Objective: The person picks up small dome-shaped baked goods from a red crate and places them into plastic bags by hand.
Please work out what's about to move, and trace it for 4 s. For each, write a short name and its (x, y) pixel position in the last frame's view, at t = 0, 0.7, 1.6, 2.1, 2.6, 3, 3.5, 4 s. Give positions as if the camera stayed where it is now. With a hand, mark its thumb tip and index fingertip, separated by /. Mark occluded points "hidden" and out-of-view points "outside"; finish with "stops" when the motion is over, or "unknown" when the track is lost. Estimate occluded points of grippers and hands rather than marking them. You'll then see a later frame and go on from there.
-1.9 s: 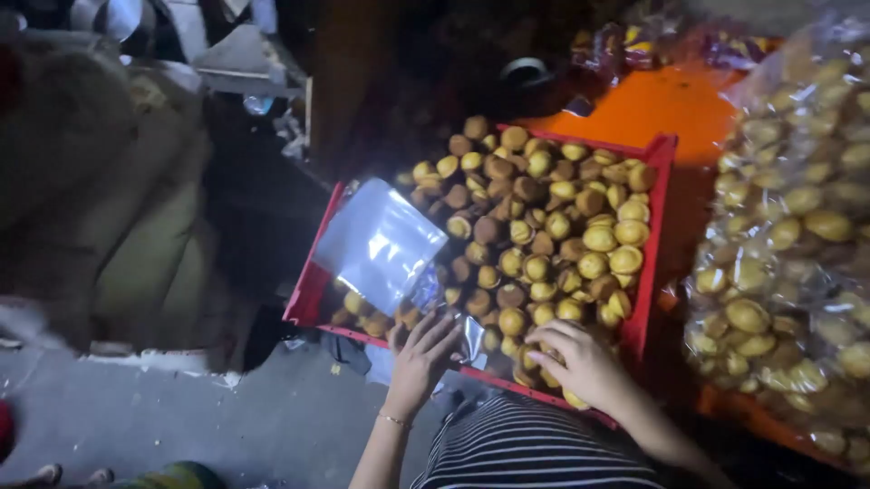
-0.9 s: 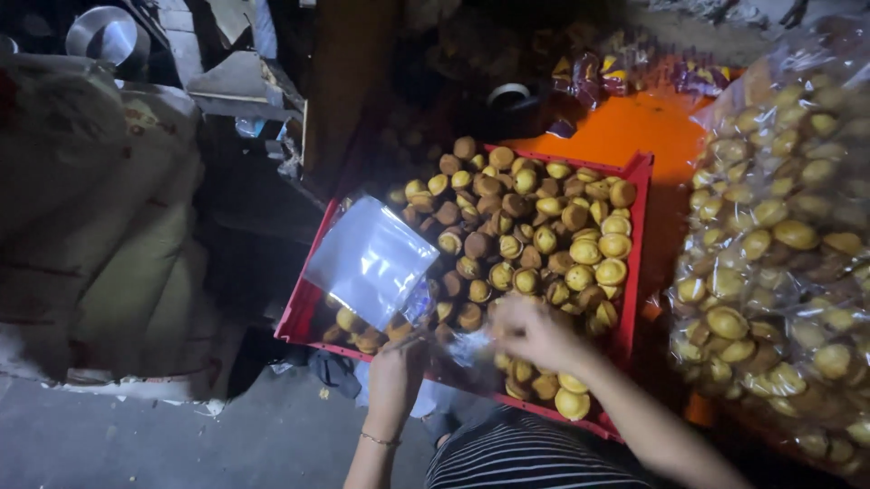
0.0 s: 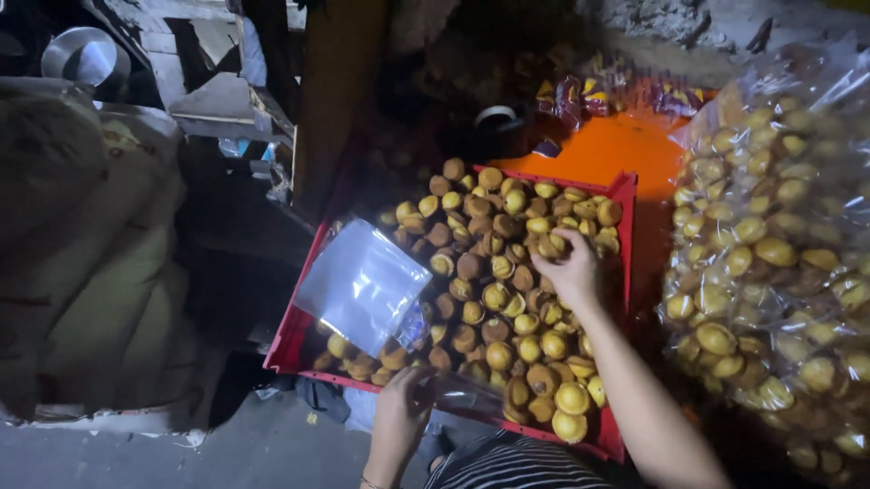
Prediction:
clear plastic bag: (465, 395) (482, 398) (491, 384) (441, 405) (426, 398) (440, 402) (498, 402) (587, 392)
handful of dome-shaped pastries: (552, 247) (469, 256) (448, 343) (436, 397) (419, 394) (430, 400) (484, 395) (581, 386)
dome-shaped pastry: hidden hidden hidden hidden hidden (498, 303) (506, 355) hidden
left hand: (436, 384)/(438, 374) (445, 386)/(458, 371) (471, 380)/(481, 329) (420, 435)/(430, 373) (418, 422)/(424, 360) (415, 417)/(429, 361) (454, 429)/(472, 359) (459, 356)/(471, 353)
right hand: (534, 258)/(552, 235) (467, 276)/(454, 249) (486, 366)/(479, 365) (455, 415)/(457, 404) (438, 404)/(435, 398) (495, 310)/(488, 293) (501, 368)/(507, 351) (596, 374)/(589, 380)

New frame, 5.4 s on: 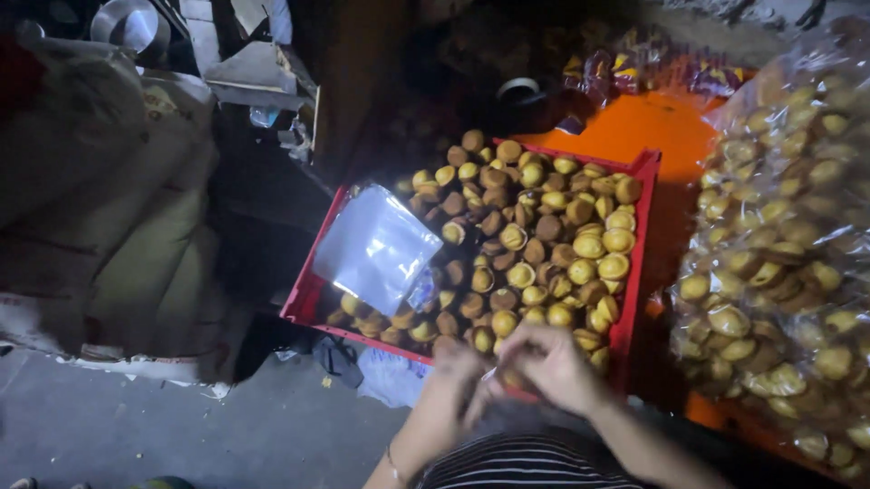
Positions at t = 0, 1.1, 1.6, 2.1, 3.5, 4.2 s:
clear plastic bag: (495, 375) (415, 371) (452, 362) (494, 348) (410, 387) (444, 360)
handful of dome-shaped pastries: hidden (464, 274) (487, 237) (485, 238) (412, 386) hidden
left hand: (497, 382)/(494, 380) (369, 379)/(390, 350) (397, 372)/(426, 352) (470, 329)/(466, 311) (396, 406)/(410, 359) (411, 365)/(431, 364)
right hand: (502, 356)/(501, 356) (461, 289)/(456, 266) (480, 251)/(473, 226) (489, 267)/(473, 223) (433, 378)/(428, 367) (433, 379)/(441, 342)

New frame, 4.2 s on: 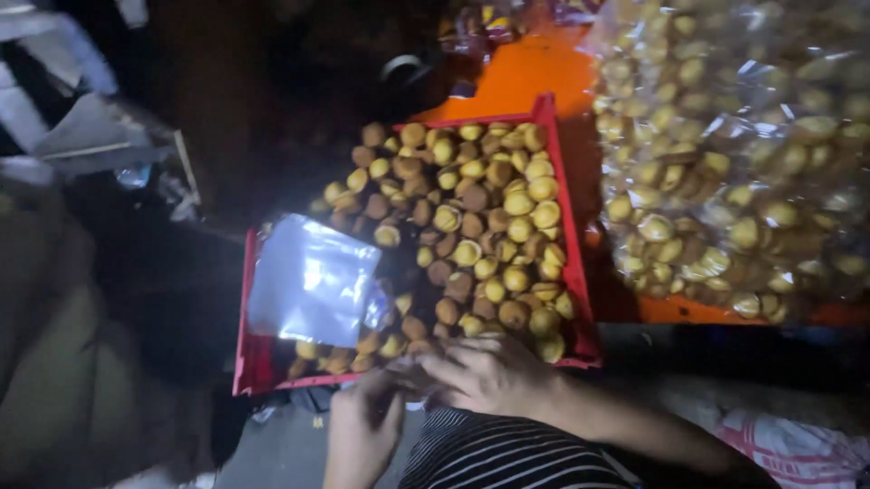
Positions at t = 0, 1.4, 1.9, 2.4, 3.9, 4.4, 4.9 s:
clear plastic bag: hidden (506, 322) (433, 358) (420, 382) (457, 327) (482, 330) (464, 337)
handful of dome-shaped pastries: hidden hidden (436, 243) (459, 224) (426, 334) (478, 327) (462, 338)
left hand: (398, 392)/(417, 382) (492, 313)/(504, 314) (379, 383)/(389, 361) (366, 404)/(377, 378) (480, 347)/(478, 296) (466, 351)/(448, 296) (439, 356)/(433, 296)
right hand: (424, 397)/(419, 358) (524, 332)/(520, 304) (458, 260)/(425, 248) (466, 238)/(449, 219) (461, 333)/(440, 330) (493, 314)/(481, 290) (515, 263)/(497, 262)

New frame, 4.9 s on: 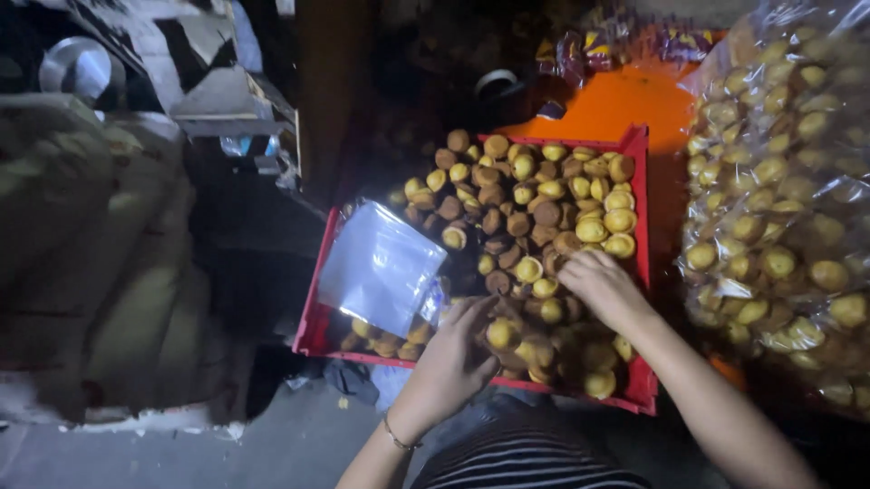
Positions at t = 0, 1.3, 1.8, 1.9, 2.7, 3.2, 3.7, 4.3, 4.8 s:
clear plastic bag: (519, 345) outside (833, 18) (834, 14) hidden hidden hidden hidden hidden
clear plastic bag: hidden hidden (360, 277) (370, 282) (517, 365) (512, 409) (476, 391) (512, 367) (515, 363)
handful of dome-shaped pastries: (517, 345) outside (833, 18) (834, 14) hidden hidden hidden hidden hidden
handful of dome-shaped pastries: hidden hidden hidden hidden hidden hidden (544, 278) (550, 198) (514, 186)
right hand: (579, 287)/(560, 282) outside outside outside (530, 357)/(531, 350) (501, 364)/(494, 367) (537, 289)/(545, 272) (541, 216)/(543, 192) (507, 208)/(515, 170)

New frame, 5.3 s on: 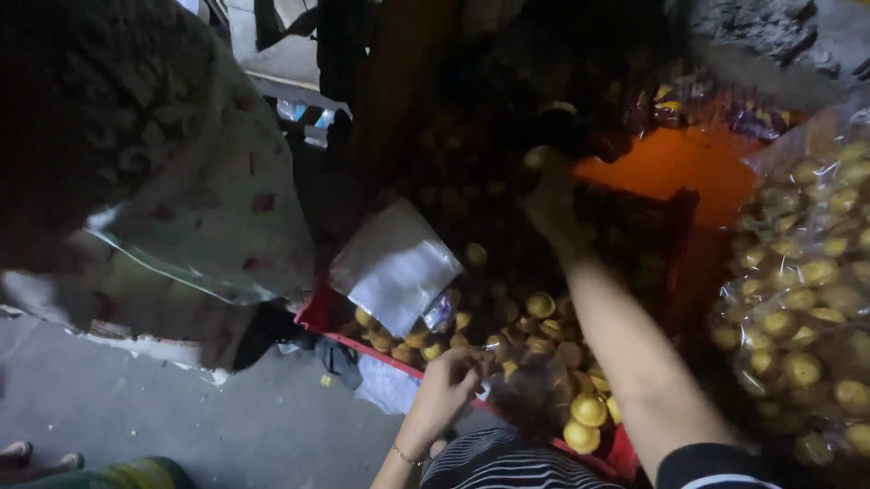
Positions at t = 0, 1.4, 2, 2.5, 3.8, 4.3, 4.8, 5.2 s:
clear plastic bag: (523, 387) (534, 370) (582, 368) (604, 367) outside outside stops
clear plastic bag: hidden hidden hidden hidden (406, 270) (562, 354) (524, 417) (487, 369)
handful of dome-shaped pastries: (540, 163) (517, 361) (549, 360) (563, 357) outside hidden hidden hidden
left hand: (473, 372)/(490, 364) (497, 378)/(509, 327) (521, 365)/(536, 317) (528, 365)/(546, 313) (388, 299)/(397, 301) (585, 363)/(547, 355) (525, 375)/(516, 375) (441, 360)/(462, 345)
right hand: (513, 189)/(531, 155) (553, 319)/(536, 301) (593, 296)/(584, 290) (597, 307)/(594, 271) outside (578, 369)/(561, 322) (542, 409)/(542, 418) (618, 300)/(638, 276)

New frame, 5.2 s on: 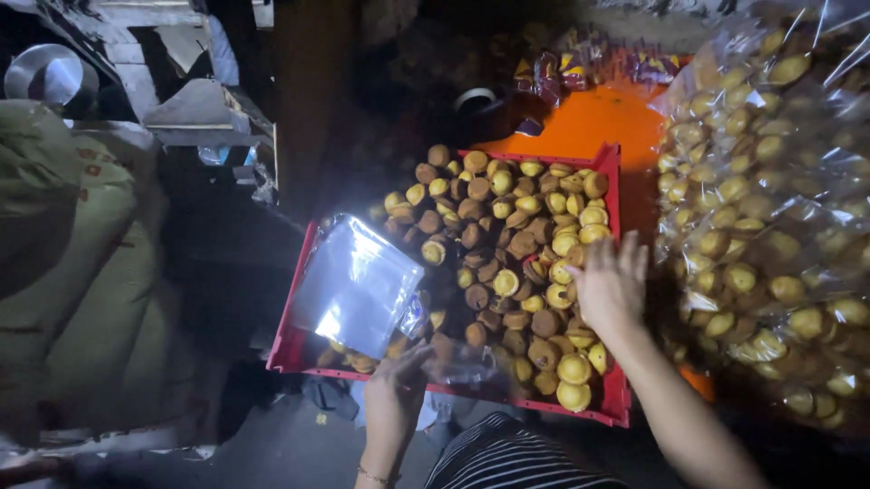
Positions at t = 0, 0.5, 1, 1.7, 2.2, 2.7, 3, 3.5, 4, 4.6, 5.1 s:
clear plastic bag: (465, 368) (473, 378) (495, 381) (478, 359) (480, 349) (484, 311) (492, 344) (527, 351) (547, 334) (569, 307) (811, 138)
handful of dome-shaped pastries: (576, 258) (529, 194) (495, 276) (481, 330) (486, 320) (491, 308) (503, 324) (523, 351) (552, 333) (557, 305) (806, 138)
dome-shaped pastry: hidden hidden hidden hidden hidden hidden hidden (592, 289) (565, 300) hidden hidden
left hand: (419, 372)/(435, 351) (426, 388)/(440, 367) (448, 380)/(467, 358) (494, 346)/(490, 310) (466, 350)/(482, 340) (494, 376)/(504, 358) (499, 370)/(515, 356) (478, 359)/(497, 340) (517, 361)/(532, 303) (583, 325)/(575, 282) (381, 335)/(385, 324)
right hand: (569, 268)/(582, 240) (520, 214)/(524, 186) (513, 294)/(482, 272) (484, 354)/(472, 315) (488, 357)/(482, 353) (514, 320)/(522, 282) (482, 345)/(479, 337) (584, 305)/(597, 285) (569, 310)/(548, 301) (582, 318)/(582, 313) (816, 100)/(820, 92)

